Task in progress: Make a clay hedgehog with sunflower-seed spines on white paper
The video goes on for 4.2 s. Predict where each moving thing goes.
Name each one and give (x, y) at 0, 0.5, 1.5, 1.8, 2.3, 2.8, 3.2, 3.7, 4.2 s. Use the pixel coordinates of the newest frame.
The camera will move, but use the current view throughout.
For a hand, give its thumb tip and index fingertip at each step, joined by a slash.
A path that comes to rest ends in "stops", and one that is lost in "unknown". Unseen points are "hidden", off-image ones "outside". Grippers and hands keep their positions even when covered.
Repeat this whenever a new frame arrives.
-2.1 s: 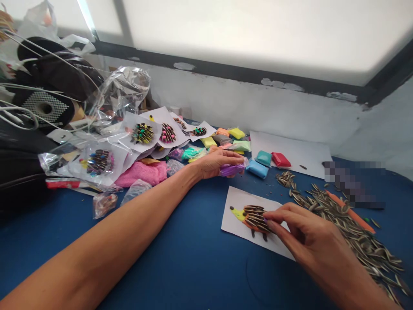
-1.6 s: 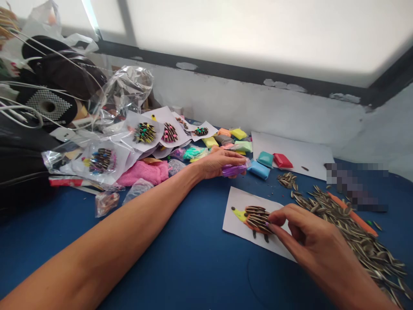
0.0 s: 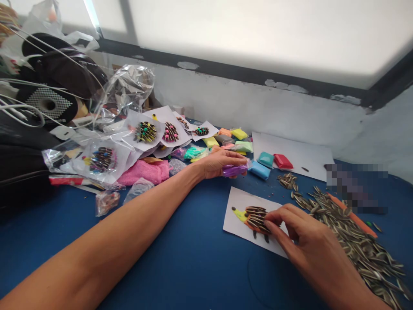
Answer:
purple clay packet: (235, 171) (235, 171) (235, 170) (234, 170) (253, 210) (267, 212) (267, 210) (267, 220) hidden
left hand: (247, 162)/(249, 164) (247, 162)/(250, 163) (247, 162)/(250, 164) (248, 160)/(251, 163) (304, 217)/(284, 219) (319, 214)/(320, 217) (327, 212)/(293, 203) (333, 219)/(293, 228) unknown
right hand: (269, 218)/(266, 224) (273, 219)/(268, 220) (271, 219)/(266, 220) (271, 219)/(268, 222) (294, 208)/(291, 213) (316, 204)/(303, 208) (318, 199)/(304, 204) (298, 212)/(292, 192) (300, 211)/(295, 193)

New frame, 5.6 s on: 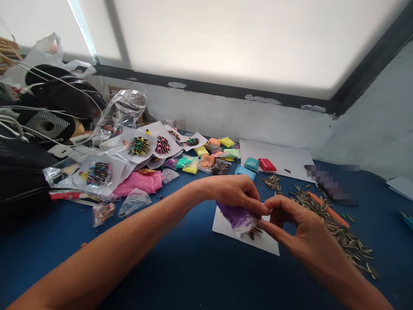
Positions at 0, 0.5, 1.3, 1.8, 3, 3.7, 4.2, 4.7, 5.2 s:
purple clay packet: (237, 218) (224, 200) (225, 204) (226, 205) (226, 220) (222, 206) (222, 205) (221, 204) (230, 212)
left hand: (273, 216)/(250, 219) (256, 194)/(244, 200) (256, 197)/(242, 203) (256, 199)/(242, 204) (249, 217)/(250, 227) (245, 203)/(243, 208) (245, 203)/(244, 206) (244, 201)/(242, 205) (251, 215)/(254, 208)
right hand: (258, 217)/(259, 215) (259, 216)/(257, 220) (255, 218)/(252, 225) (252, 218)/(255, 227) (252, 217)/(255, 225) (252, 218)/(251, 225) (252, 216)/(251, 221) (257, 210)/(257, 216) (255, 205)/(259, 213)

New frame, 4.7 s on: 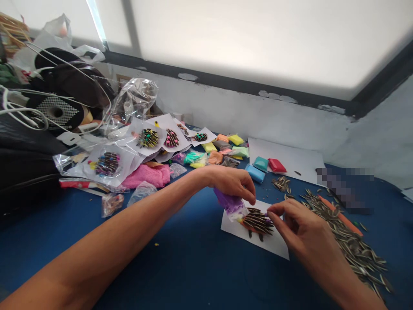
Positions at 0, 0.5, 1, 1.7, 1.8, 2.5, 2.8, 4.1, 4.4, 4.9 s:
purple clay packet: (231, 203) (239, 212) (247, 213) (255, 210) (256, 211) (233, 188) (233, 189) (295, 213) (294, 213) (288, 224)
left hand: (257, 203)/(252, 206) (264, 217)/(265, 210) (275, 209)/(271, 216) (291, 207)/(277, 213) (292, 211)/(276, 216) (260, 182)/(255, 187) (261, 184)/(256, 189) (295, 202)/(277, 210) (296, 200)/(282, 205) (293, 209)/(279, 210)
right hand: (270, 213)/(269, 219) (269, 208)/(271, 216) (279, 202)/(272, 207) (283, 204)/(283, 205) (279, 207)/(284, 205) (267, 210)/(264, 212) (267, 210)/(262, 212) (296, 202)/(292, 209) (293, 206)/(290, 200) (287, 212)/(280, 201)

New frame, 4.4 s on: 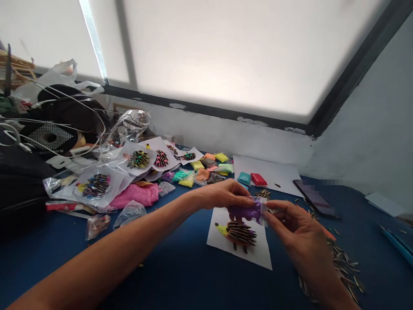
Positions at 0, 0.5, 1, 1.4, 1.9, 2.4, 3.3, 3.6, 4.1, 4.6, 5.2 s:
purple clay packet: (248, 211) (246, 221) (245, 217) (240, 212) (215, 191) (197, 192) stops
small lump of purple clay: hidden hidden hidden (261, 213) (268, 208) (264, 208) hidden hidden hidden hidden hidden
left hand: (262, 205)/(255, 212) (262, 214)/(254, 217) (264, 212)/(258, 212) (256, 207)/(253, 203) (225, 185)/(223, 184) (256, 194)/(255, 202) (277, 210)/(271, 218) (284, 212)/(282, 235) (287, 216)/(284, 235) (283, 203)/(288, 230) (282, 200)/(287, 237)
right hand: (262, 211)/(262, 207) (258, 217)/(254, 209) (262, 214)/(260, 211) (262, 216)/(264, 220) (271, 208)/(262, 204) (265, 208)/(263, 209) (256, 212)/(266, 204) (257, 213)/(266, 200) (257, 214)/(263, 194) (261, 212)/(268, 193) (262, 211)/(271, 190)

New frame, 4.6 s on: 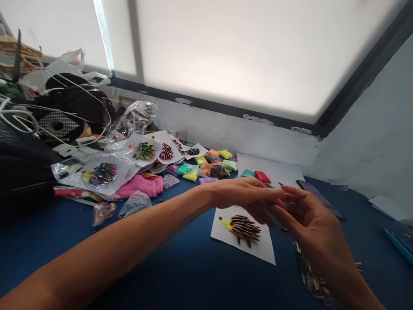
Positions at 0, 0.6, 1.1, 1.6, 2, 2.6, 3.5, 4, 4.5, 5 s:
left hand: (295, 196)/(297, 224) (294, 194)/(298, 231) (291, 203)/(293, 221) (258, 226)/(258, 223) (251, 230)/(251, 230) (249, 223)/(251, 229) (233, 193)/(233, 196) (234, 184)/(236, 188) (233, 188)/(234, 192) (232, 188)/(233, 192)
right hand: (270, 205)/(276, 189) (271, 205)/(279, 186) (270, 207)/(278, 188) (279, 201)/(282, 193) (279, 204)/(278, 199) (275, 207)/(275, 203) outside/(278, 300) (292, 293)/(285, 296) (253, 222)/(249, 229) (250, 223)/(252, 231)

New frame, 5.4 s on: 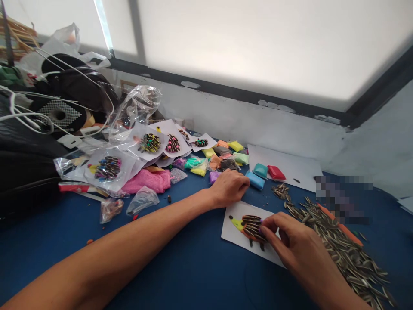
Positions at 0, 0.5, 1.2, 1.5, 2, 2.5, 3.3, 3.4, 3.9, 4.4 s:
left hand: (245, 186)/(246, 190) (258, 198)/(263, 202) (265, 237)/(260, 230) (264, 238)/(261, 232) (258, 230)/(260, 233) (257, 227)/(261, 235) (261, 221)/(262, 227) (260, 221)/(262, 227) (242, 202)/(244, 207) (240, 200)/(242, 204)
right hand: (264, 224)/(263, 234) (265, 226)/(266, 235) (265, 226)/(272, 237) (266, 227)/(271, 237) (270, 223)/(274, 236) (276, 233)/(268, 240) (272, 235)/(266, 241) (272, 235)/(267, 242) (269, 231)/(262, 235) (263, 230)/(264, 235)

